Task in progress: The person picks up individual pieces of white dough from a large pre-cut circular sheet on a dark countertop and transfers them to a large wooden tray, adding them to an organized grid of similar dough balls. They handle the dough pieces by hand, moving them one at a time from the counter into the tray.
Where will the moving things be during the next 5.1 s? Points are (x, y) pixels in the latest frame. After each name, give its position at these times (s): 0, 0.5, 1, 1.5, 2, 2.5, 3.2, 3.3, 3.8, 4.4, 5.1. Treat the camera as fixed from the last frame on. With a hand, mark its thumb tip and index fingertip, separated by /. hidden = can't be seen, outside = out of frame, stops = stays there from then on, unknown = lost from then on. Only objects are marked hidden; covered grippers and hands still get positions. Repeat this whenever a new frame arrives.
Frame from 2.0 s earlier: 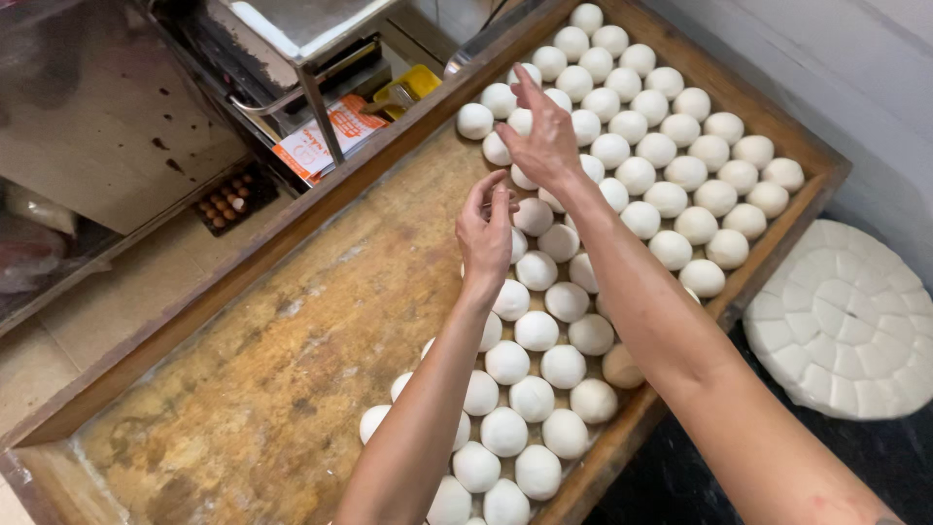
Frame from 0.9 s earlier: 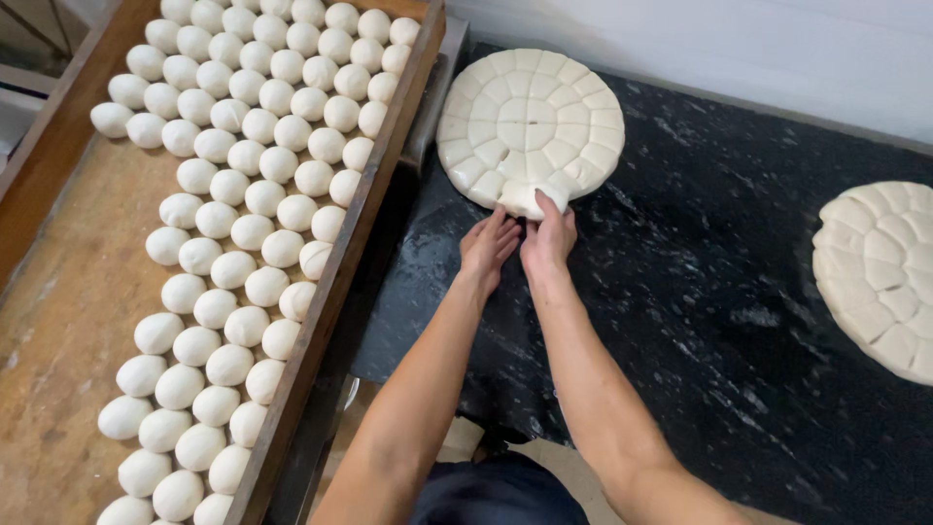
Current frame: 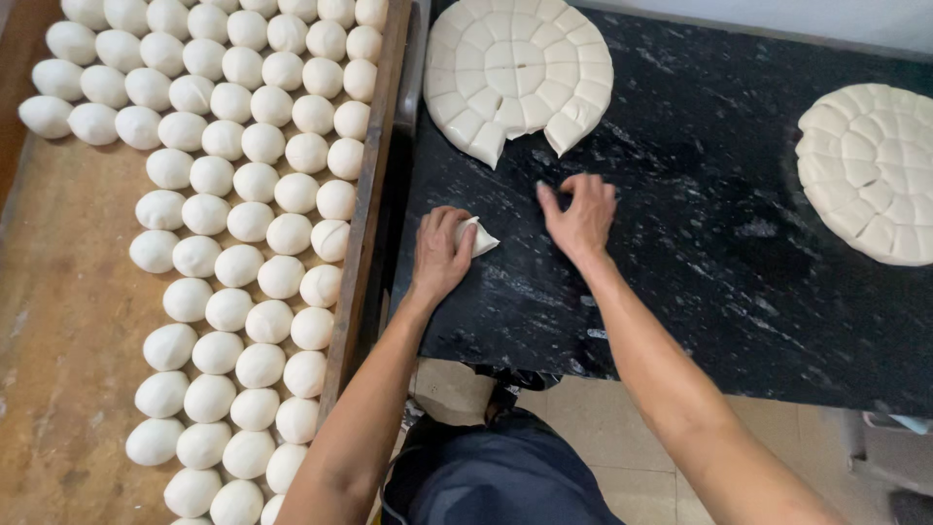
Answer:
white dough piece: (577, 201) (581, 195) (596, 188) (592, 182) (596, 177) (493, 174) (100, 161) stops
white dough piece: (474, 238) (471, 238) (470, 236) (470, 238) (465, 238) (465, 238) (464, 249) (464, 251) (463, 259) (589, 189) (550, 218)
left hand: (472, 229)/(468, 216) (471, 226)/(465, 215) (473, 226)/(466, 215) (476, 225)/(468, 215) (472, 206)/(464, 191) (235, 178)/(229, 158) (83, 235)/(84, 215) (115, 221)/(118, 201) (416, 172)/(423, 156) (478, 213)/(472, 197) (481, 215)/(474, 198)
right hand: (541, 193)/(564, 193) (547, 185)/(568, 181) (564, 181)/(581, 180) (562, 172)/(578, 174) (577, 168)/(591, 167) (484, 198)/(482, 163) (77, 173)/(18, 110) (135, 139)/(104, 86) (434, 273)/(425, 255) (562, 179)/(579, 177) (518, 215)/(536, 211)

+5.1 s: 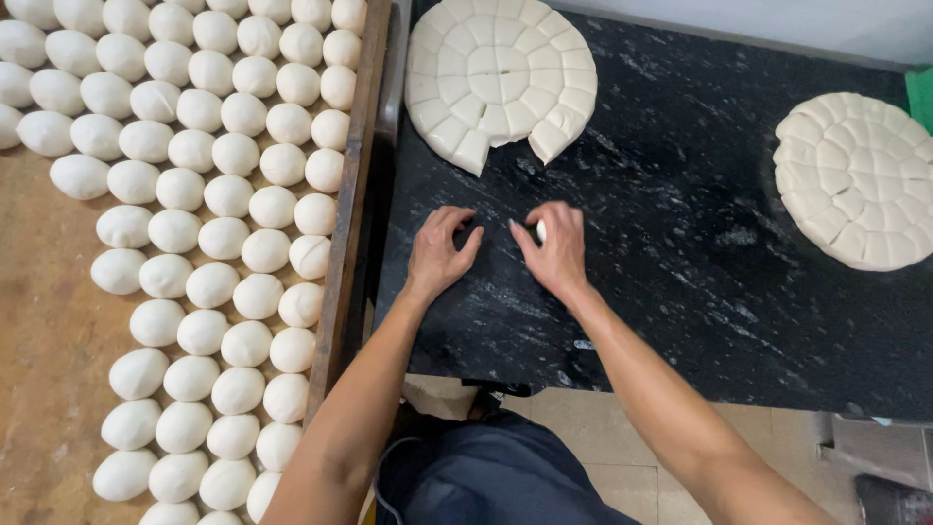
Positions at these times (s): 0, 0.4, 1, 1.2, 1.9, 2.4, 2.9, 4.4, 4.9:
white dough piece: (545, 230) (575, 195) (562, 210) (588, 243) (540, 192) (34, 153) (14, 170) stops
white dough piece: (469, 152) (469, 152) (469, 152) (469, 152) (469, 152) (469, 152) (469, 152) (540, 253) (538, 231)
left hand: (479, 230)/(471, 213) (481, 230)/(473, 214) (484, 231)/(476, 214) (483, 232)/(475, 214) (315, 168)/(318, 146) (42, 236)/(42, 218) (128, 190)/(127, 170) (455, 212)/(445, 201) (461, 211)/(449, 200)
right hand: (515, 229)/(533, 225) (544, 185)/(566, 186) (539, 196)/(555, 199) (576, 238)/(588, 233) (519, 212)/(529, 178) outside (173, 92)/(165, 52) (518, 251)/(527, 246) (509, 236)/(525, 229)

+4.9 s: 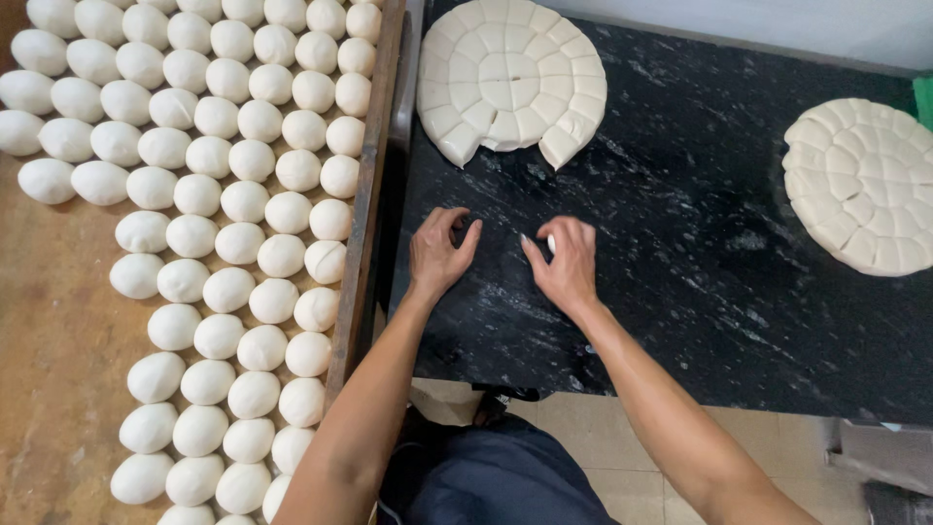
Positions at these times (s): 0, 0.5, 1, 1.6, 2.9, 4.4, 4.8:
white dough piece: (555, 242) (560, 229) (565, 224) (597, 234) outside stops
white dough piece: (557, 147) (557, 147) (557, 147) (557, 147) (557, 147) (599, 214) (586, 267)
left hand: (479, 222)/(467, 211) (479, 225)/(467, 213) (481, 229)/(468, 215) (459, 207)/(452, 188) (81, 218)/(122, 191) (479, 209)/(472, 209) (481, 210)/(472, 206)
right hand: (526, 246)/(542, 240) (531, 224)/(549, 221) (541, 218)/(556, 217) (579, 243)/(604, 219) (84, 118)/(70, 65) (573, 213)/(595, 207) (569, 267)/(578, 255)

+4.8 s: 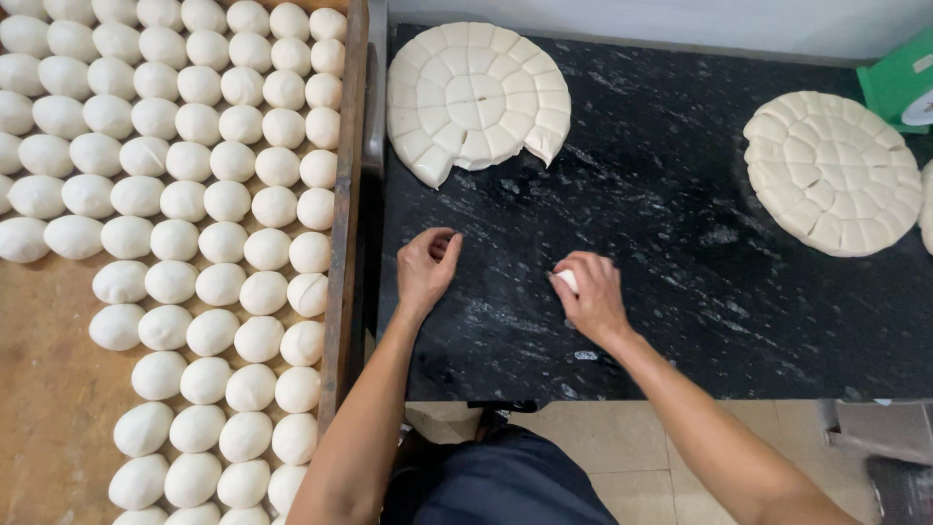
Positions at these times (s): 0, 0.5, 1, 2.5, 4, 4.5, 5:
white dough piece: (569, 280) (540, 281) (534, 271) (581, 234) (48, 280) stops
white dough piece: (432, 165) (432, 165) (432, 165) (432, 165) (432, 165) (430, 174) (555, 207)
left hand: (459, 235)/(451, 232) (462, 238)/(453, 233) (464, 240)/(455, 232) (454, 240)/(448, 221) (353, 227)/(361, 211) (429, 243)/(425, 234) (454, 242)/(445, 239)
right hand: (552, 282)/(559, 269) (525, 283)/(533, 273) (513, 272)/(523, 265) (560, 250)/(584, 223) (433, 172)/(440, 172) (422, 173)/(437, 173) (529, 200)/(548, 197)

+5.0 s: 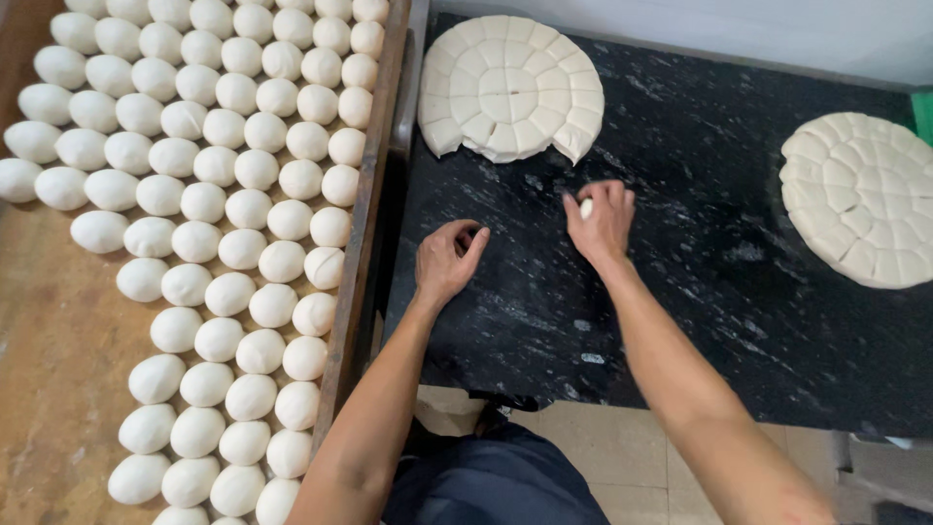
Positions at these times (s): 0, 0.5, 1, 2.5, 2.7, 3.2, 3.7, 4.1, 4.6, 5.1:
white dough piece: (589, 209) (610, 231) (595, 239) (609, 245) (606, 202) (536, 202) (43, 219) (35, 218) stops
left hand: (486, 232)/(477, 228) (489, 230)/(478, 224) (491, 233)/(480, 228) (493, 232)/(478, 221) (490, 225)/(476, 217) (392, 182)/(394, 164) (49, 279)/(68, 261) (85, 251)/(93, 230) (436, 186)/(447, 175) (484, 219)/(477, 219)
right hand: (564, 198)/(583, 197) (586, 219)/(605, 216) (574, 228)/(589, 226) (589, 237)/(605, 236) (584, 190)/(598, 196) (527, 223)/(534, 188) (29, 238)/outside (49, 198)/(5, 134) (560, 135)/(566, 136) (568, 110)/(578, 114)

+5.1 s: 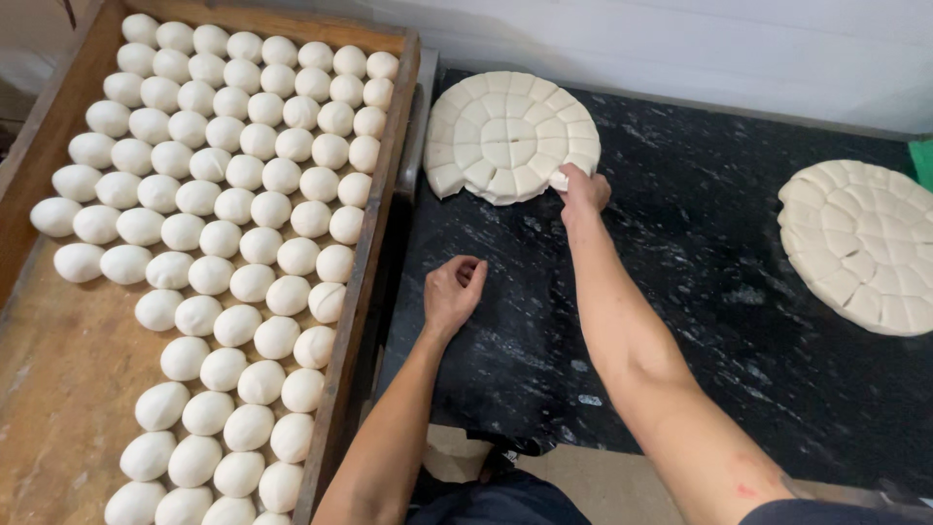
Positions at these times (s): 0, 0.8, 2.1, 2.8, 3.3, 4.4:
white dough piece: (563, 179) (568, 249) (565, 300) (580, 236) (604, 235) outside
left hand: (484, 263)/(478, 263) (484, 261)/(478, 264) (480, 266)/(476, 263) (487, 265)/(479, 263) (485, 265)/(475, 257) (43, 303)/(53, 289)
right hand: (564, 162)/(574, 165) (538, 238)/(559, 240) (546, 297)/(557, 289) (556, 221)/(573, 226) (587, 219)/(599, 224) outside

